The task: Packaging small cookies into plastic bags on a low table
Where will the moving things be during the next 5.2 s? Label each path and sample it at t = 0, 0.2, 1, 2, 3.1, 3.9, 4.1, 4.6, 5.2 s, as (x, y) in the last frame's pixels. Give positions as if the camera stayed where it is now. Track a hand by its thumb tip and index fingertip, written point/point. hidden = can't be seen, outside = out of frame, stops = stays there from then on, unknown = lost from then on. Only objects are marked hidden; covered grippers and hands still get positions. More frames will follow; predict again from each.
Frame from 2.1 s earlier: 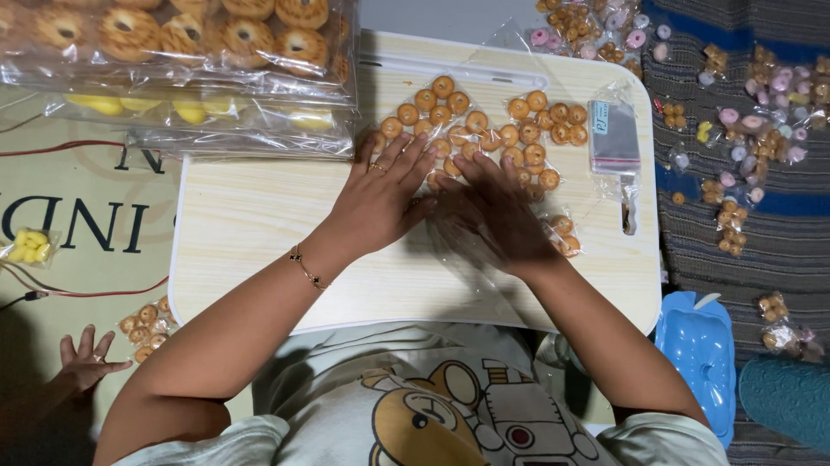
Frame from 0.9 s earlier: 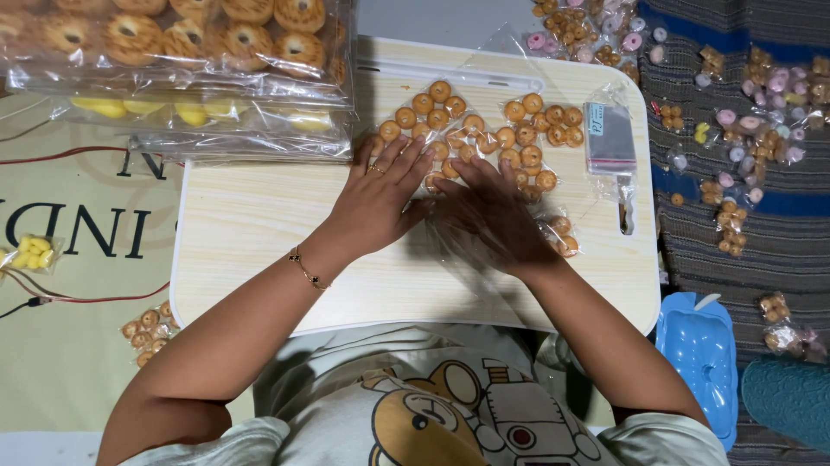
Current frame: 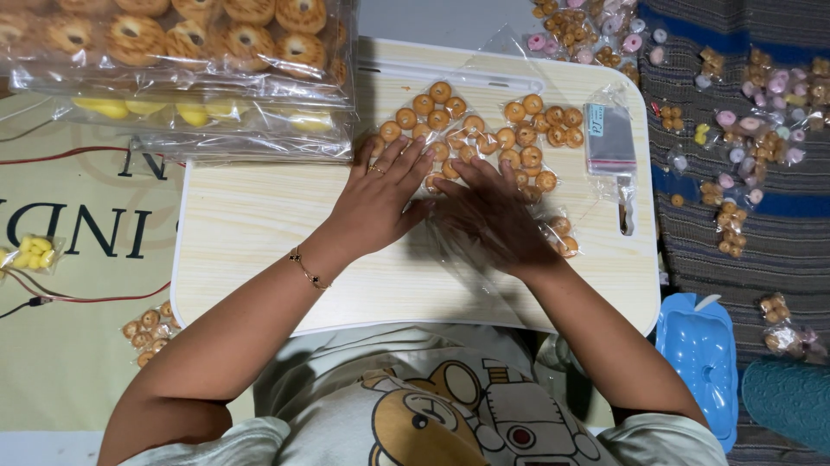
small clear packet of four cookies: (519, 146) (519, 146) (519, 146) (519, 146) (462, 166) stops
left hand: (430, 208)/(431, 158) (429, 208)/(431, 157) (436, 227)/(432, 160) (472, 311)/(481, 260) (425, 140)/(471, 186) (458, 179)/(449, 148) (465, 181)/(451, 145) (467, 177)/(457, 153) (466, 180)/(455, 158)
right hand: (447, 224)/(436, 181) (448, 225)/(437, 182) (461, 245)/(452, 202) (616, 140)/(611, 119) (494, 167)/(497, 148) (465, 183)/(479, 188) (463, 181)/(481, 194) (473, 176)/(479, 184) (482, 167)/(482, 174)

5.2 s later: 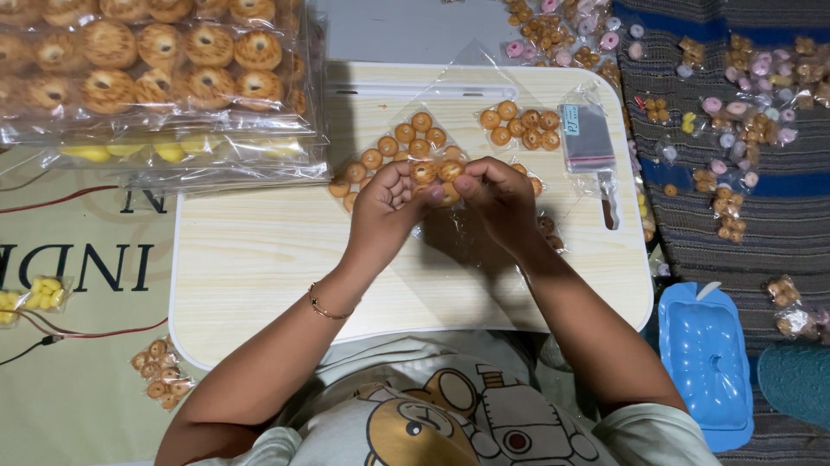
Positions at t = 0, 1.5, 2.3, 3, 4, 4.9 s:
small clear packet of four cookies: (437, 179) (439, 183) (469, 154) (468, 163) (608, 245) (495, 282)
left hand: (442, 190)/(431, 169) (440, 189)/(432, 189) unknown
right hand: (459, 176)/(460, 182) (454, 181)/(453, 176) (486, 161)/(496, 154) (486, 166)/(495, 160) (641, 233)/(637, 200) (513, 288)/(515, 287)

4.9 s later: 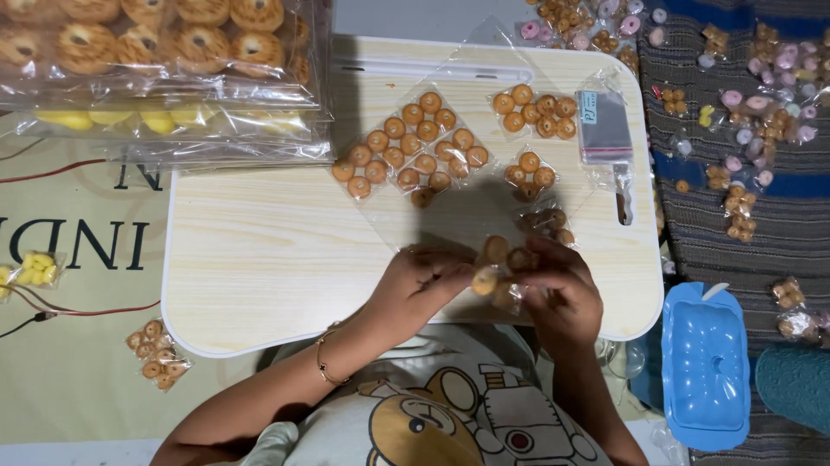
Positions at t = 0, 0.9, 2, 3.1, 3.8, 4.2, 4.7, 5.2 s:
small clear packet of four cookies: (502, 272) (554, 256) (486, 275) (477, 263) (472, 261) (460, 262) (429, 261) (422, 247)
left hand: (481, 265)/(467, 290) (467, 297)/(463, 277) (467, 274)/(465, 277) (467, 284)/(468, 280) (466, 276)/(468, 277) (416, 225)/(421, 207) (402, 227)/(413, 189) (403, 228)/(408, 194)
right hand: (520, 279)/(522, 278) (576, 265)/(589, 243) (506, 297)/(498, 269) (749, 218)/(799, 184) (491, 306)/(486, 281) (466, 291)/(469, 257) (448, 285)/(435, 260) (442, 255)/(410, 228)

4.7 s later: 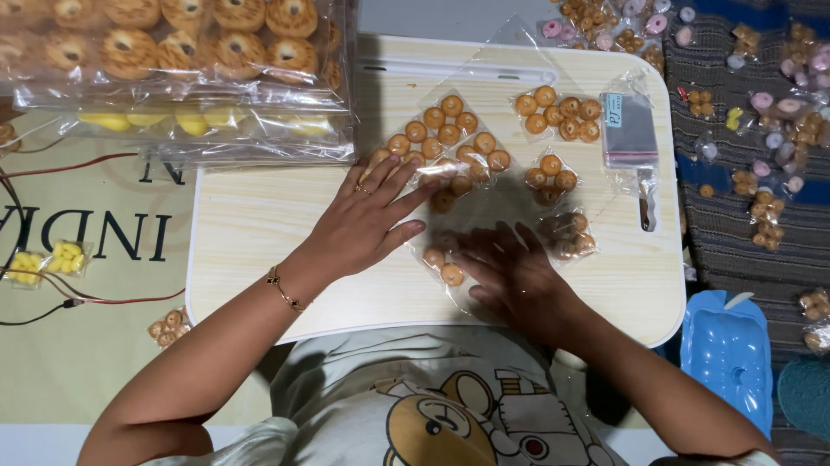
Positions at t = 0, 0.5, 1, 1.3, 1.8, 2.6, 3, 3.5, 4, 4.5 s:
small clear packet of four cookies: (447, 263) (442, 248) (440, 238) (429, 236) (422, 229) (420, 224) (418, 221) (423, 215) (415, 223) (415, 223)
left hand: (421, 228)/(432, 190) (422, 229)/(428, 195) (430, 243)/(429, 189) (432, 254)/(428, 189) (430, 255)/(429, 188) (429, 257)/(432, 187) (430, 255)/(432, 183) stops
right hand: (466, 288)/(453, 262) (461, 258)/(430, 229) (441, 251)/(434, 224) (446, 271)/(443, 259) (432, 259)/(437, 243) (441, 263)/(447, 254) (441, 268)/(433, 249) (443, 248)/(440, 229) (444, 260)/(433, 233) (449, 248)/(442, 236)

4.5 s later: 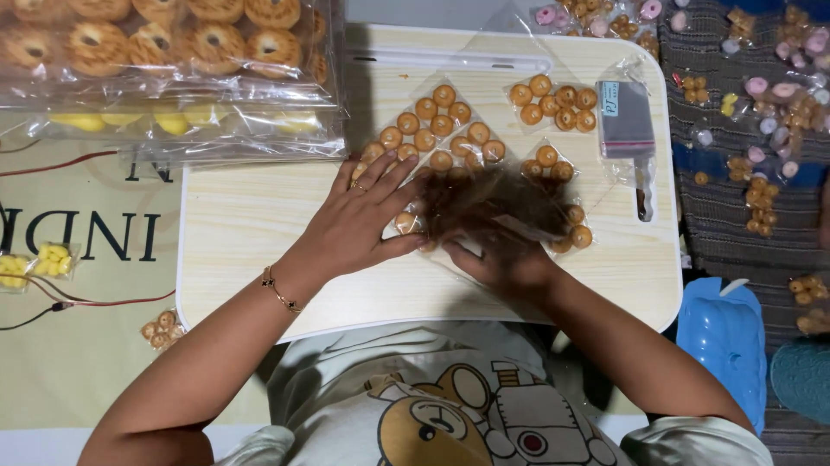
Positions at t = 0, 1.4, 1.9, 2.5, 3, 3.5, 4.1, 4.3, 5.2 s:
small clear packet of four cookies: (576, 109) (576, 109) (576, 109) (576, 109) (576, 109) (576, 109) (576, 109) (576, 109) (573, 132)
left hand: (425, 245)/(420, 188) (417, 227)/(424, 185) stops
right hand: (445, 245)/(438, 231) (432, 263)/(430, 237) (437, 263)/(424, 231) (445, 246)/(423, 228) (460, 247)/(434, 216) (456, 259)/(436, 212) (599, 116)/(601, 85) (550, 141)/(565, 99) (582, 124)/(583, 100)

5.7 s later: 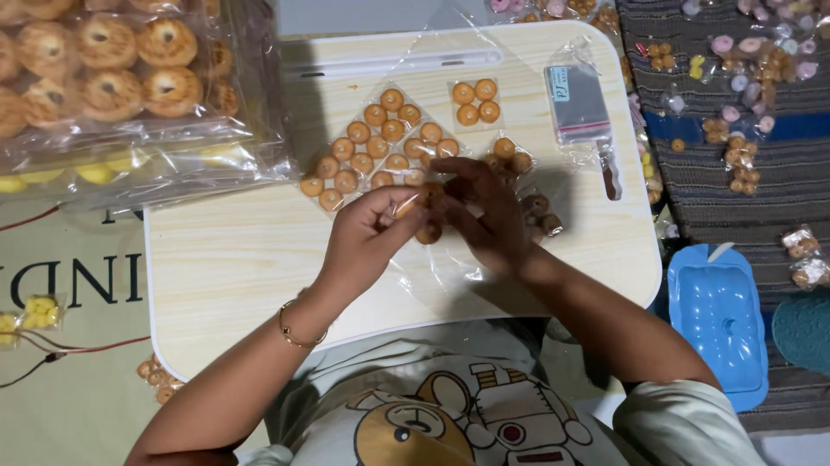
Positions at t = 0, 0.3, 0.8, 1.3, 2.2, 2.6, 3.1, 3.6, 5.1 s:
small clear packet of four cookies: (427, 211) (417, 200) stops
left hand: (424, 220)/(423, 197) (407, 205)/(410, 186) (413, 214)/(408, 188) (415, 208)/(411, 174) (417, 214)/(411, 172) (420, 219)/(410, 169) (421, 211)/(414, 169) (404, 212)/(396, 152) (406, 209)/(411, 178)
right hand: (444, 194)/(440, 159) (428, 210)/(427, 172) (440, 195)/(438, 191) (444, 192)/(445, 186) (441, 195)/(445, 201) (441, 196)/(439, 156) (442, 199)/(447, 165) (432, 205)/(426, 186) (442, 188)/(427, 183)

